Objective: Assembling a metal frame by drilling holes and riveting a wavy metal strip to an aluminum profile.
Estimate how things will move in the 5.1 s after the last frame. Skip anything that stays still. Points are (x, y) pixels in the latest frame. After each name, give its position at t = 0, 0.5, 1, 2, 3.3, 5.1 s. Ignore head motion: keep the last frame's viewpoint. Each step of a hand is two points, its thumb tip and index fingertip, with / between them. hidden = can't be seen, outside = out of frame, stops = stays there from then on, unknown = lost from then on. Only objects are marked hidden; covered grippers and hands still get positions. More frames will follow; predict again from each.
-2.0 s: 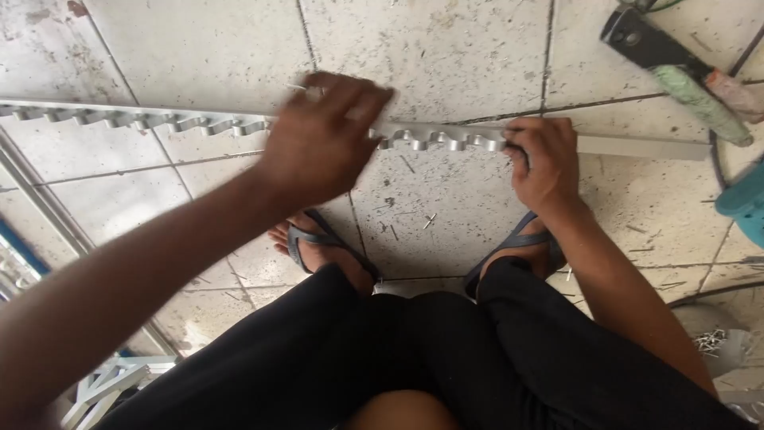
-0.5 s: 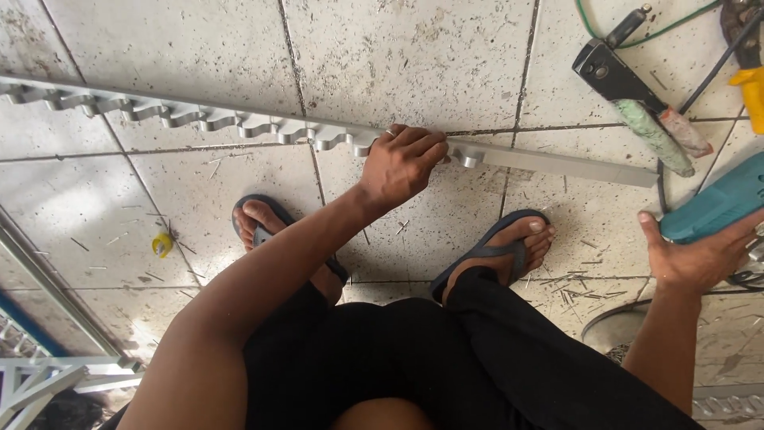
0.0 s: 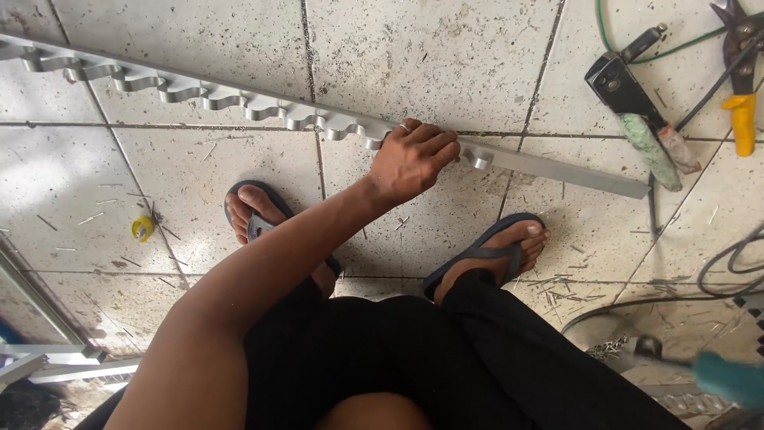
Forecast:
teal electric drill: (654, 247) (569, 299) (525, 244) (516, 241) outside (712, 229)
black hand riveter with wrapped handles: (636, 113) (636, 113) (636, 113) (636, 113) (636, 113) (581, 110)
aluminum profile with attached wavy strip: (334, 122) (337, 122) (330, 123) (328, 123) (347, 122) (319, 113)
left hand: (453, 146)/(454, 150) (448, 153)/(460, 143) (449, 156)/(455, 142) (450, 152)/(453, 140) (459, 140)/(464, 139) outside

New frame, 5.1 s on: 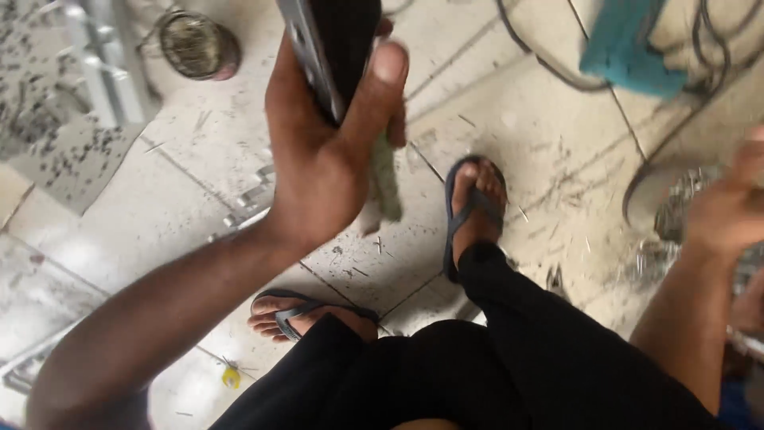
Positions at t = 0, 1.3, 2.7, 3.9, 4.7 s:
black hand riveter with wrapped handles: (352, 84) (337, 240) (380, 218) (425, 165) (422, 190)
aluminum profile with attached wavy strip: (245, 217) (245, 217) (245, 217) (231, 229) (251, 228)
small rivet: hidden (552, 116) (355, 194) (301, 146) hidden
left hand: (398, 63)/(387, 38) (327, 261)/(316, 237) (318, 264)/(315, 233) (286, 153)/(287, 151) (312, 187)/(314, 177)

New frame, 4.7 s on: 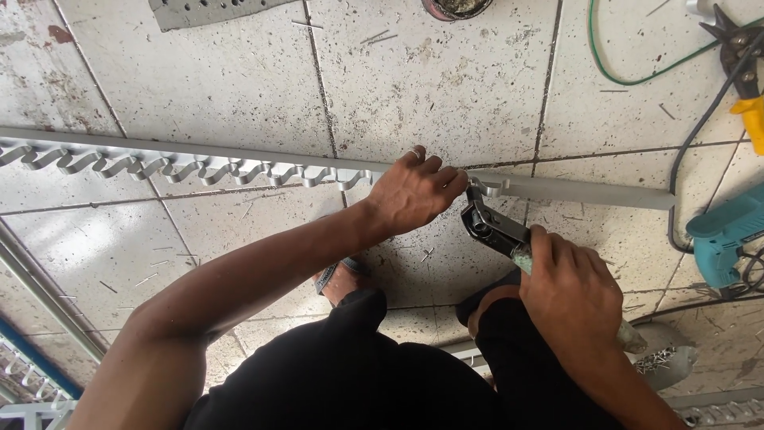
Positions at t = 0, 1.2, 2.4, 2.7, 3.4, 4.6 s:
black hand riveter with wrapped handles: (516, 245) (510, 241) (528, 243) (550, 253) (559, 255) (527, 231)
aluminum profile with attached wavy strip: (334, 171) (347, 171) (354, 172) (367, 175) (347, 175) (313, 169)
left hand: (440, 185)/(454, 180) (429, 187)/(445, 186) (514, 248)/(543, 222) (526, 254)/(539, 233) (539, 249)/(549, 236) (435, 196)/(453, 157)
right hand: (540, 247)/(538, 232) (522, 243)/(531, 230) (524, 253)/(540, 253) (544, 277)/(561, 244) (543, 287)/(572, 222) (536, 256)/(563, 237)

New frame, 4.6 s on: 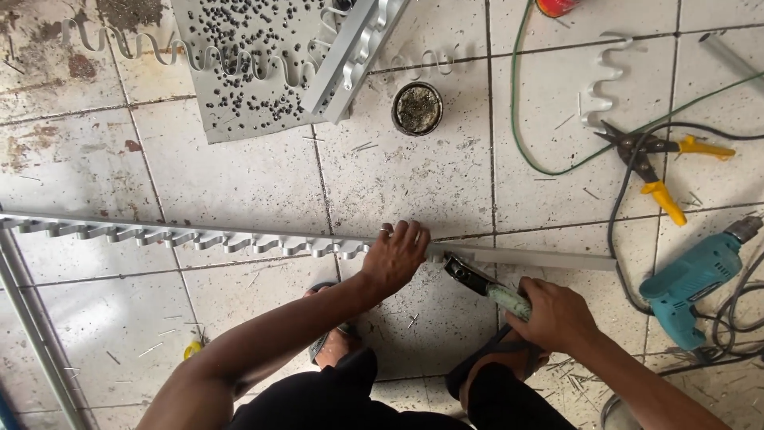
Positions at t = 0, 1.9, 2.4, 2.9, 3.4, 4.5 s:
teal electric drill: (692, 277) (692, 277) (692, 277) (701, 273) (709, 287) (574, 323)
black hand riveter with wrapped handles: (492, 290) (610, 268) (509, 180) stops
aluminum profile with attached wavy strip: (310, 242) (318, 250) (366, 254) (376, 251) (371, 246) (366, 246)
left hand: (413, 262)/(425, 229) (407, 260)/(423, 242) (466, 271)/(463, 244) (480, 259)/(477, 256) (471, 255)/(479, 252) (477, 258)/(477, 251)
right hand: (502, 313)/(525, 296) (677, 318)/(670, 252) (520, 214)/(549, 185) (662, 265)/(735, 266) (663, 286)/(746, 303) (587, 374)/(579, 296)

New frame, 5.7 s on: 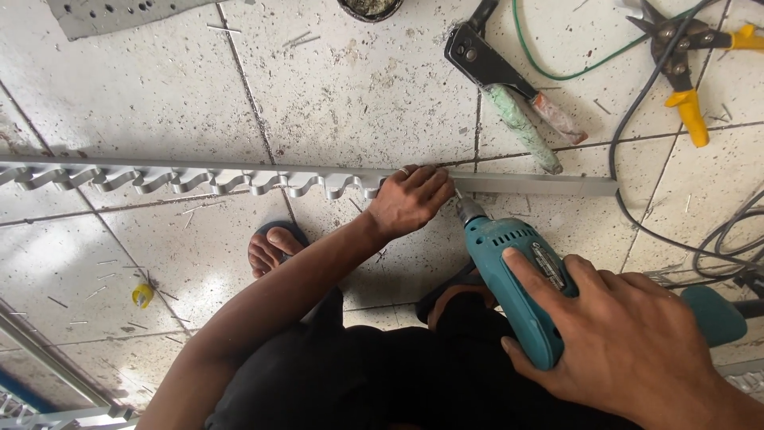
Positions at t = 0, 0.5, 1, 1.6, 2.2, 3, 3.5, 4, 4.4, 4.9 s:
teal electric drill: (521, 275) (515, 279) (529, 288) (733, 208) (720, 206) (698, 202) stops
left hand: (446, 186)/(451, 183) (454, 195)/(453, 183) (452, 195)/(460, 186) (480, 224)/(493, 191) (721, 99)/(748, 89) outside outside outside outside (635, 232)/(628, 166)
right hand: (507, 347)/(509, 250) (503, 348)/(506, 255) (515, 364)/(529, 257) (680, 221)/outside (679, 224)/(762, 224) outside outside unknown

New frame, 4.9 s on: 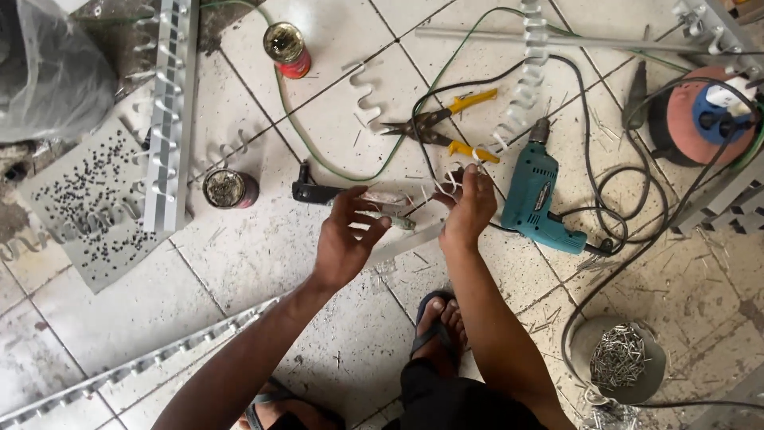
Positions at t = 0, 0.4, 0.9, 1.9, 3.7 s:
loose wavy metal strip: (525, 90) (404, 118) (394, 137) (343, 268) (75, 290)
left hand: (390, 220)/(366, 190) (370, 249)/(367, 251) (340, 228)/(349, 246) (332, 282)/(317, 264) (234, 261)/(226, 255)
right hand: (477, 166)/(467, 177) (423, 195)/(449, 177) (375, 204)/(364, 192) (359, 271)/(363, 261) (492, 211)/(552, 173)

